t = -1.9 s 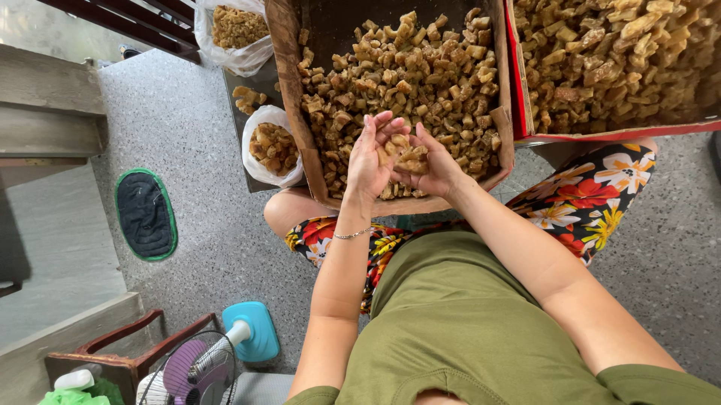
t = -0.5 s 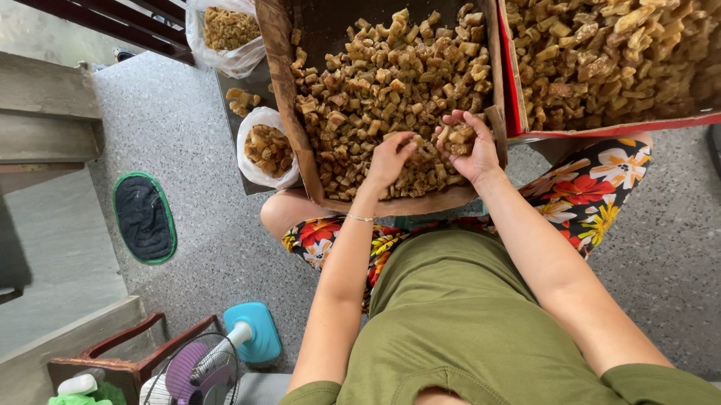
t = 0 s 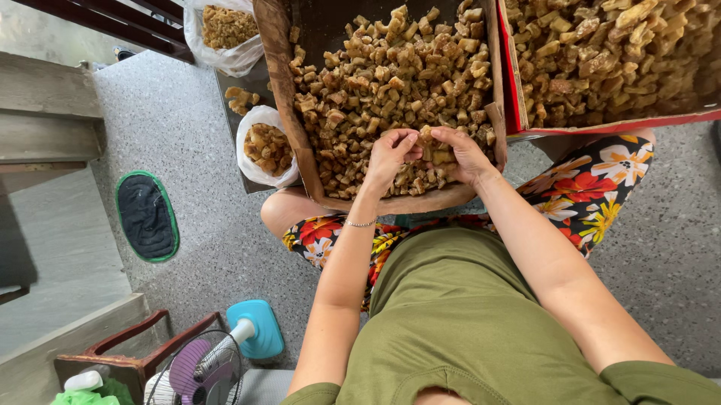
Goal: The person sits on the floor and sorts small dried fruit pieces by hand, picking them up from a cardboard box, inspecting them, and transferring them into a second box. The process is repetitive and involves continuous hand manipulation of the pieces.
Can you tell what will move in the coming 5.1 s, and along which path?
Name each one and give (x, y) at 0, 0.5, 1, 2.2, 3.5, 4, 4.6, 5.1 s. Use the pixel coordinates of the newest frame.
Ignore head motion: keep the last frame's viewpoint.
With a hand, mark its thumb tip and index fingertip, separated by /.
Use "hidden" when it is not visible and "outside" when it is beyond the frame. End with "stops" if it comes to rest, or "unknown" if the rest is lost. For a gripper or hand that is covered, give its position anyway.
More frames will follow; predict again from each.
handful of dried fruit pieces: (437, 149) (438, 148) (445, 138) (448, 131) hidden hidden hidden hidden
handful of dried fruit pieces: hidden hidden hidden hidden (400, 141) (419, 135) (449, 133) (450, 130)
left hand: (413, 135)/(417, 134) (422, 139)/(424, 134) (437, 162)/(440, 154) (393, 133)/(397, 125) (377, 130)/(401, 121) (409, 144)/(406, 121) (373, 133)/(373, 108) (395, 135)/(384, 116)
right hand: (435, 130)/(427, 132) (441, 130)/(432, 135) (456, 116)/(438, 118) (472, 103)/(442, 106) outside (437, 109)/(411, 115) (457, 105)/(442, 112) (465, 102)/(446, 102)

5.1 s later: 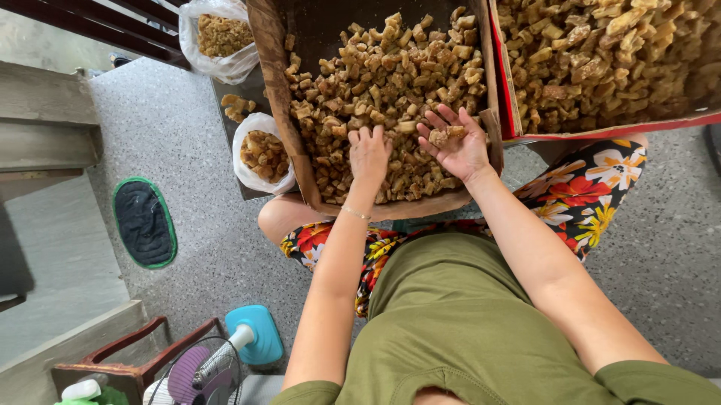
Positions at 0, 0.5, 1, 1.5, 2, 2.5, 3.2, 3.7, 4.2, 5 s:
handful of dried fruit pieces: (447, 136) (444, 144) (433, 144) (434, 150) (423, 147) (438, 139) (448, 136) (436, 144) stops
left hand: (392, 141)/(381, 123) (382, 141)/(380, 127) (416, 145)/(414, 123) (407, 134)/(416, 115) (394, 132)/(391, 120) (391, 134)/(396, 118) (416, 171)/(414, 144) (387, 152)/(395, 134) (415, 137)/(421, 119) (389, 134)/(405, 122)
right hand: (462, 109)/(442, 108) (454, 111)/(430, 114) (452, 112)/(419, 118) (445, 118)/(415, 131) (426, 137)/(422, 132) (447, 121)/(433, 120) (453, 117)/(450, 109) (454, 111)/(424, 116) (452, 111)/(424, 120) (464, 108)/(429, 115)

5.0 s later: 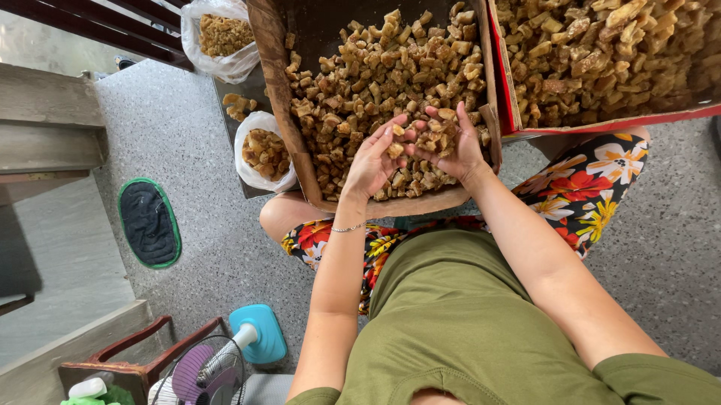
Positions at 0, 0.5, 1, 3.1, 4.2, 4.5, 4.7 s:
left hand: (388, 129)/(404, 117) (401, 121)/(423, 121) (411, 126)/(424, 119) (442, 146)/(429, 102) (407, 138)/(409, 119) (409, 132)/(413, 113) (391, 132)/(389, 113)

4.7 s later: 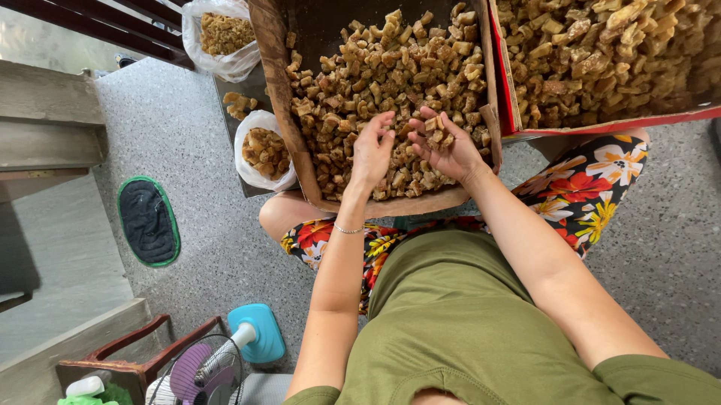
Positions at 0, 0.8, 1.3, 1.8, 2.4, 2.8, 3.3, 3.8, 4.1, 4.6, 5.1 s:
handful of dried fruit pieces: (437, 133) (436, 137) (432, 143) (431, 139) (436, 149) (433, 139) (589, 31) hidden hidden hidden hidden
handful of dried fruit pieces: hidden hidden hidden hidden hidden hidden hidden hidden hidden (378, 132) (421, 139)
left hand: (391, 132)/(389, 112) (374, 143)/(355, 121) (396, 148)/(390, 121) (368, 121)/(383, 135) (411, 114)/(429, 110) (394, 115)/(404, 110) (401, 117)/(394, 103) (477, 109)/(474, 61) (454, 114)/(458, 79) (391, 135)/(387, 118) (414, 151)/(416, 118)
right hand: (445, 114)/(425, 111) (442, 115)/(425, 115) (439, 120)/(420, 118) (450, 111)/(418, 116) (446, 111)/(413, 124) (452, 109)/(422, 116) (615, 9)/(608, 2) (636, 15)/outside (507, 55)/(511, 41) (424, 123)/(419, 114) (445, 106)/(412, 117)

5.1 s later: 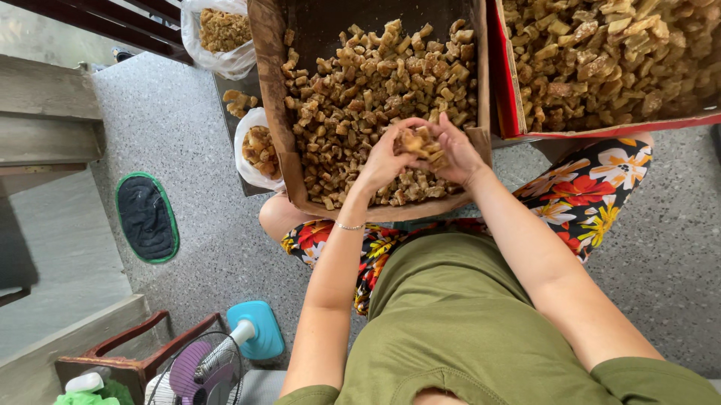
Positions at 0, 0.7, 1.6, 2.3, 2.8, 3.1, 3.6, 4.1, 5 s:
handful of dried fruit pieces: (420, 144) (433, 143) (441, 137) (424, 154) (433, 147) (432, 147) (428, 150) (411, 161) (416, 150)
left hand: (413, 156)/(415, 123) (424, 147)/(421, 131) (403, 142)/(406, 139) (404, 138)/(405, 133) (400, 134)/(406, 119) (383, 133)/(388, 118) (371, 119)/(388, 113) (393, 148)/(386, 106) (394, 151)/(375, 100)
right hand: (445, 111)/(411, 122) (468, 102)/(422, 103) (464, 104)/(438, 104) (424, 127)/(414, 133) (444, 115)/(420, 113) (449, 113)/(418, 116) (436, 122)/(417, 125) (407, 134)/(394, 137) (424, 128)/(404, 127)

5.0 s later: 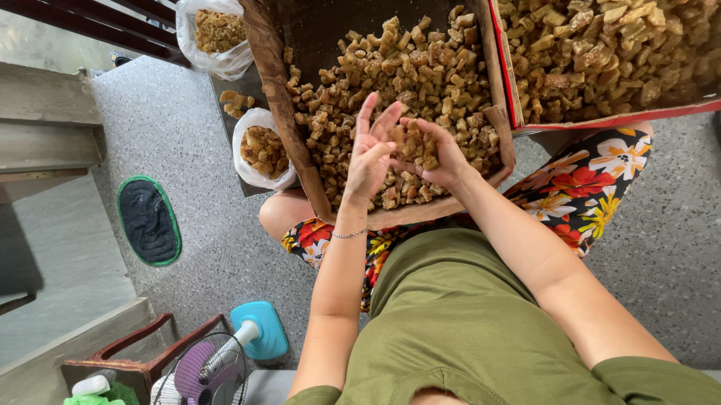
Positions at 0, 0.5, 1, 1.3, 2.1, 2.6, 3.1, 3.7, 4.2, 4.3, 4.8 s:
handful of dried fruit pieces: (415, 145) (486, 86) hidden hidden hidden hidden hidden hidden hidden hidden hidden
handful of dried fruit pieces: hidden hidden hidden hidden hidden (427, 135) (476, 112) (448, 131) (433, 134) stops
left hand: (392, 146)/(372, 96) (404, 159)/(405, 132) (443, 197)/(434, 156) (406, 160)/(402, 142) (418, 141)/(420, 129) (408, 91)/(415, 84) (431, 135)/(416, 110) (422, 159)/(417, 135) (414, 114)/(423, 106) (408, 118)/(418, 108) (397, 128)/(400, 95)
right hand: (422, 123)/(402, 122) (504, 56)/(489, 55) (549, 26)/outside (440, 117)/(438, 107) (457, 110)/(448, 105) (455, 99)/(416, 107) (494, 83)/(469, 85) (471, 100)/(441, 101) (448, 109)/(423, 111) (445, 112)/(423, 107) (445, 109)/(414, 104)

